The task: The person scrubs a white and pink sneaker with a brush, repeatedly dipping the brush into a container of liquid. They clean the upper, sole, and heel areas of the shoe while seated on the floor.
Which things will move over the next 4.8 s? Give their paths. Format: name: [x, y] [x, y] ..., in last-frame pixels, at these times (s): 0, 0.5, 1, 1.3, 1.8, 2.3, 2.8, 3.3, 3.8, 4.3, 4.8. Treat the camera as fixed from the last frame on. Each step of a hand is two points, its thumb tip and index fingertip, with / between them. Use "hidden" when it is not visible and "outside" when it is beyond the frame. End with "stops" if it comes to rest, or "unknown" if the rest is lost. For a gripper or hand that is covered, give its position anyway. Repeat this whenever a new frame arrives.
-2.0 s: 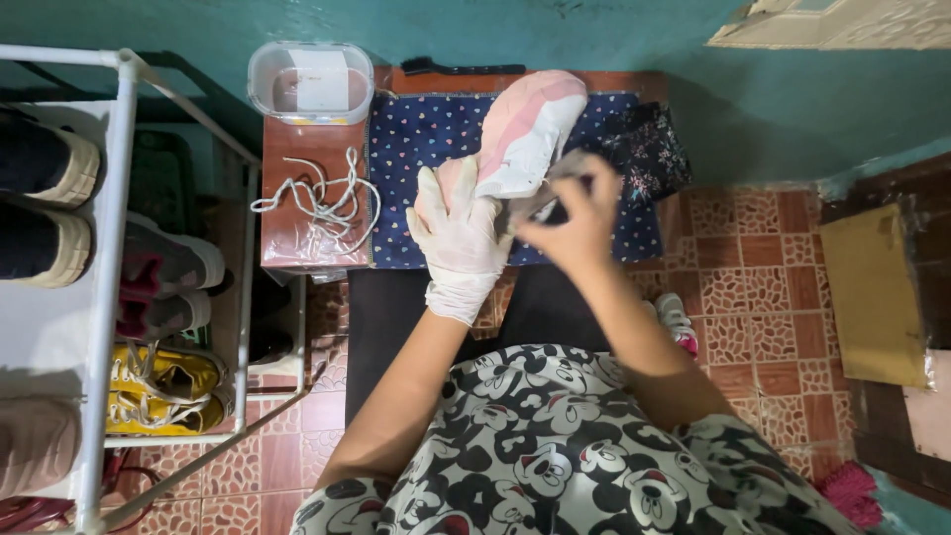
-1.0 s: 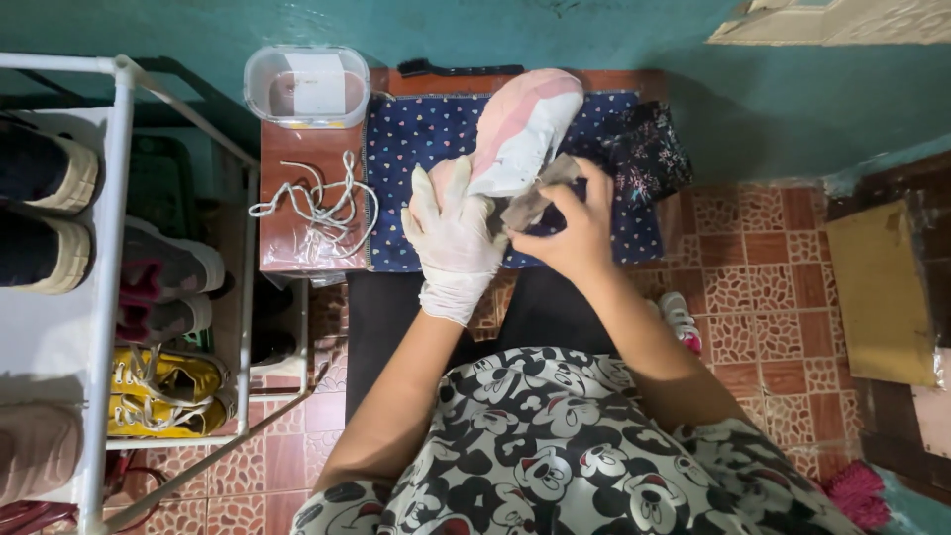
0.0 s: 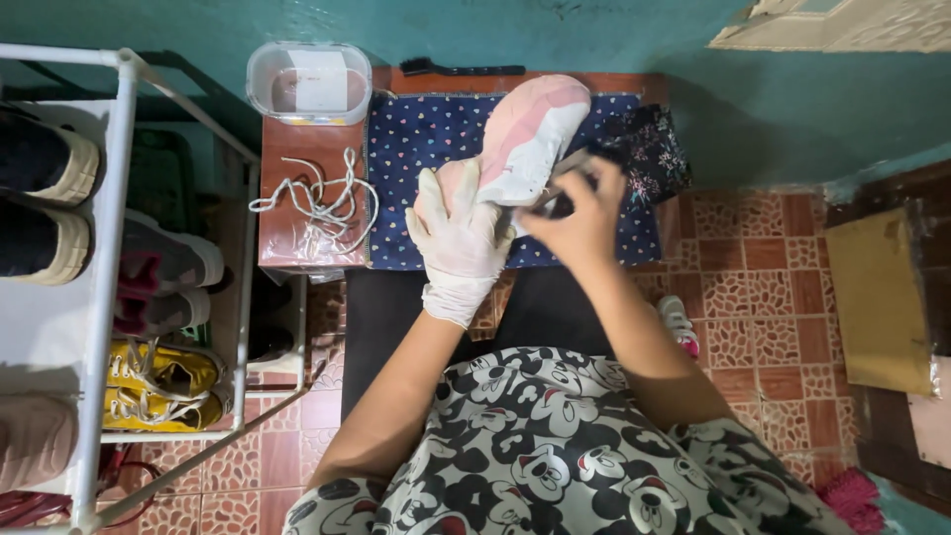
wooden scrub brush: [551, 184] [574, 169] [573, 171] [580, 168] [594, 172] [563, 188] [566, 191] [581, 184] stops
right hand: [519, 210]/[554, 183] [531, 203]/[565, 179] [531, 208]/[562, 183] [536, 208]/[570, 183] [560, 202]/[602, 171] [518, 218]/[556, 198] [551, 210]/[557, 194] [559, 201]/[556, 192] [552, 202]/[552, 194] [553, 206]/[552, 199] [559, 207]/[557, 192]

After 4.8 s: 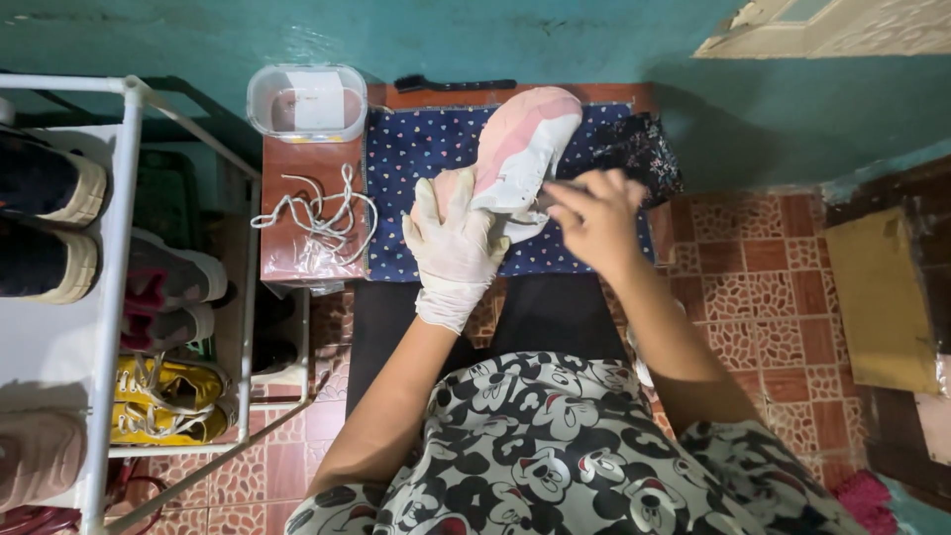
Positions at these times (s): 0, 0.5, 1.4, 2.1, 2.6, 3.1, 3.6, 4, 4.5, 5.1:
wooden scrub brush: [565, 192] [555, 203] [526, 232] [560, 212] [534, 232] [534, 234] [560, 194] [522, 230] [549, 212] [530, 228]
right hand: [547, 213]/[545, 198] [540, 224]/[538, 198] [529, 238]/[529, 217] [542, 236]/[543, 210] [536, 252]/[531, 228] [534, 242]/[533, 219] [548, 224]/[548, 201] [521, 243]/[524, 228] [536, 233]/[536, 206] [535, 240]/[532, 215]

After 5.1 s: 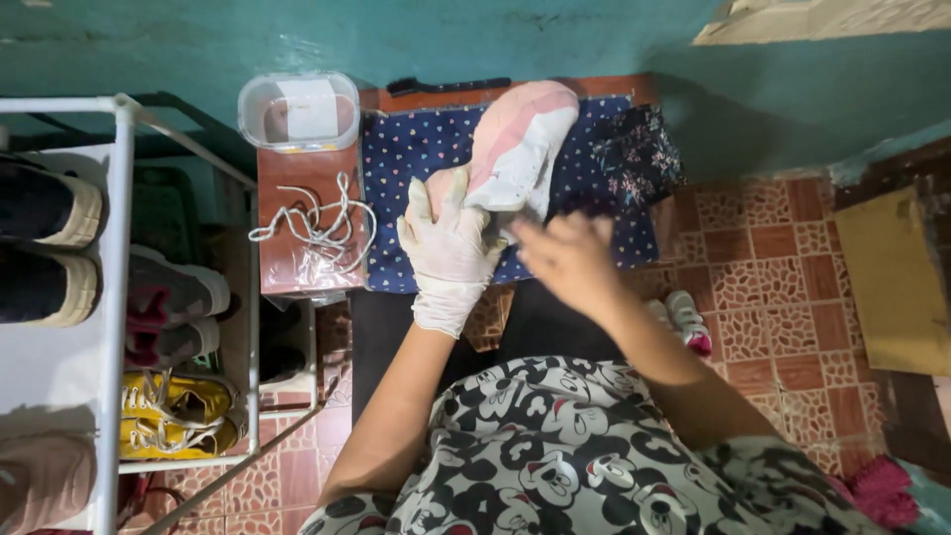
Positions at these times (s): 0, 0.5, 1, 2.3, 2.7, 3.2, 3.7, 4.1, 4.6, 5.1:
white and pink sneaker: [504, 162] [503, 159] [502, 163] [504, 159] [496, 154] [503, 143] [486, 148] [476, 150] [505, 125] [596, 118]
wooden scrub brush: [526, 227] [557, 181] [547, 211] [526, 208] [544, 214] [539, 191] [519, 234] [548, 231] [625, 212] [700, 227]
left hand: [494, 241]/[476, 221] [494, 242]/[475, 222] [493, 237]/[473, 220] [496, 237]/[473, 218] [492, 233]/[464, 204] [492, 204]/[471, 164] [504, 132]/[521, 101] [475, 132]/[475, 127] [510, 4]/outside outside
right hand: [532, 239]/[527, 214] [554, 226]/[554, 199] [534, 240]/[530, 211] [511, 234]/[515, 208] [552, 230]/[544, 196] [549, 226]/[540, 195] [533, 249]/[521, 233] [564, 250]/[552, 230] [661, 223]/[644, 191] [740, 245]/[736, 198]

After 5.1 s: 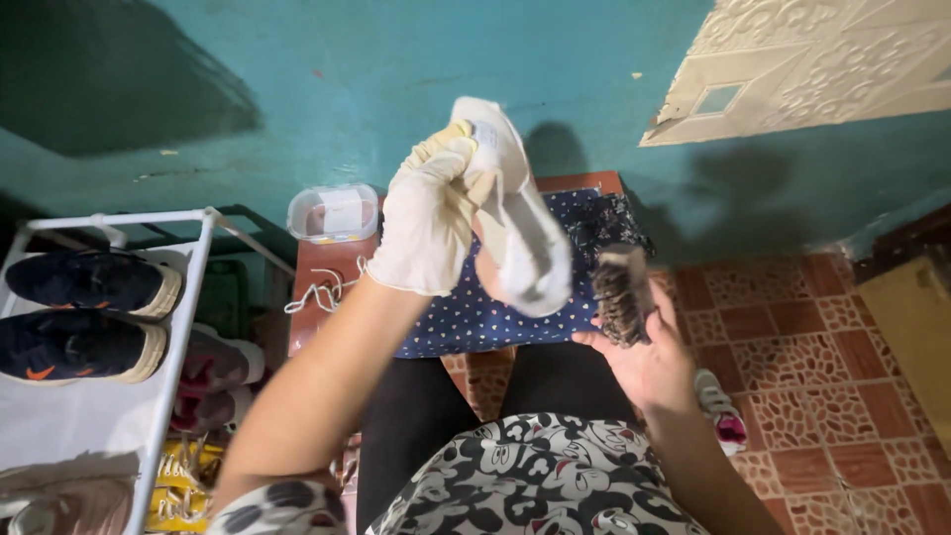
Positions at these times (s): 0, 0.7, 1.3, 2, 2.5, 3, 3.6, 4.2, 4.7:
white and pink sneaker: [513, 215] [469, 285] [482, 285] [491, 277] [491, 278] [486, 282] [486, 290] [479, 293] [499, 281]
wooden scrub brush: [621, 296] [555, 295] [576, 279] [628, 278] [631, 285] [530, 253] [518, 268] [491, 266] [509, 204]
left hand: [462, 143]/[458, 134] [393, 271]/[377, 261] [408, 318]/[404, 265] [454, 282]/[456, 270] [459, 259]/[469, 265] [469, 255]/[484, 258] [476, 246]/[486, 253] [476, 251]/[492, 248] [475, 261]/[486, 253]
right hand: [655, 310]/[647, 271] [550, 324]/[572, 284] [561, 306]/[589, 271] [614, 299]/[629, 277] [615, 312]/[638, 276] [555, 246]/[533, 235] [535, 262]/[520, 257] [510, 263]/[494, 256] [514, 228]/[514, 191]

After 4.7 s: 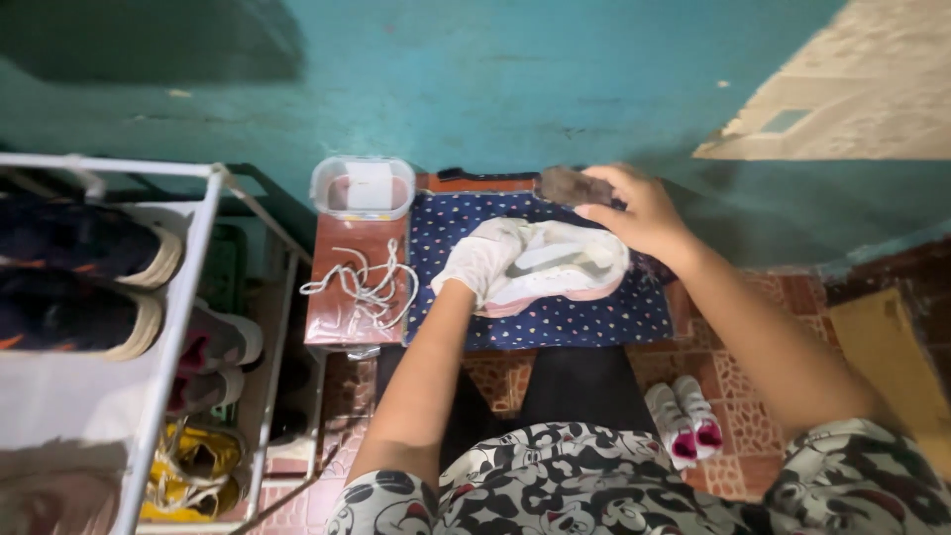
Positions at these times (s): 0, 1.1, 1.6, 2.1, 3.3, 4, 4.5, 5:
white and pink sneaker: [542, 266] [514, 273] [522, 279] [526, 281] [536, 270] stops
wooden scrub brush: [575, 187] [363, 189] [362, 193] [361, 188] [396, 163] [616, 231] [584, 243] [555, 266]
left hand: [521, 243]/[529, 235] [493, 231]/[498, 235] [434, 347]/[442, 345] [419, 388]/[430, 385] [516, 244]/[524, 248] [525, 241]/[521, 243] [527, 241]/[529, 250] [527, 240]/[531, 243]
right hand: [578, 213]/[581, 173] [383, 191]/[376, 178] [382, 192]/[376, 179] [381, 194]/[374, 179] [410, 170]/[409, 162] [615, 253]/[626, 226] [595, 258]/[592, 229] [578, 275]/[566, 257]

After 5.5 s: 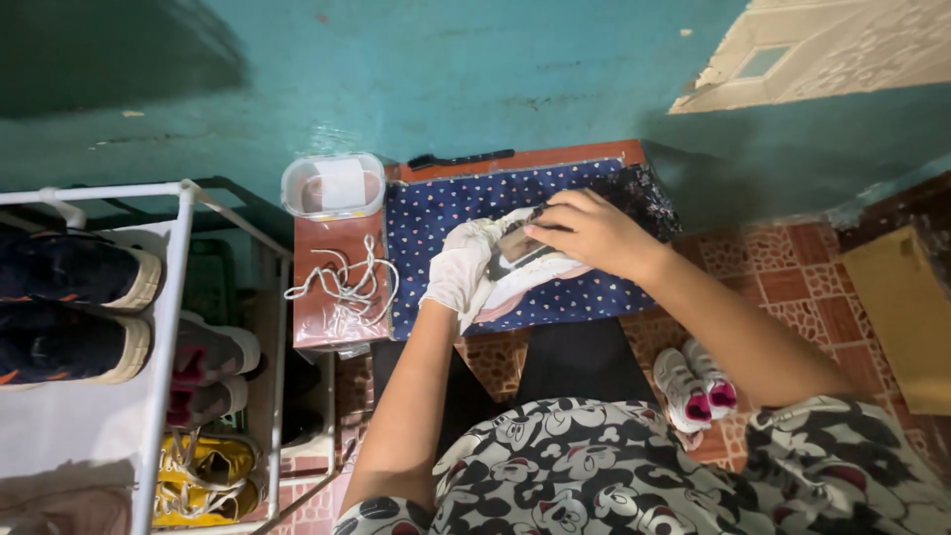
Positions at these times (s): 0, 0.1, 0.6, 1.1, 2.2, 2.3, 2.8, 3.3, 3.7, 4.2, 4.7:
white and pink sneaker: [516, 270] [511, 270] [524, 262] [525, 249] stops
wooden scrub brush: [523, 241] [526, 241] [537, 220] [596, 193] [605, 200] [606, 207] [528, 229] [521, 224] [522, 218] [524, 234] [533, 220]
left hand: [503, 229]/[508, 230] [504, 230]/[509, 230] [504, 230]/[510, 229] [511, 224]/[517, 230] [505, 214]/[501, 228] [510, 211]/[503, 225] [491, 208]/[496, 228] [490, 210]/[493, 225] [493, 208]/[495, 223] stops
right hand: [544, 234]/[527, 231] [546, 234]/[529, 232] [558, 222]/[543, 213] [597, 210]/[597, 181] [608, 205]/[610, 198] [611, 211]/[613, 205] [530, 235]/[548, 200] [509, 224]/[523, 194] [509, 225]/[518, 201] [519, 228]/[528, 211] [513, 228]/[521, 210]

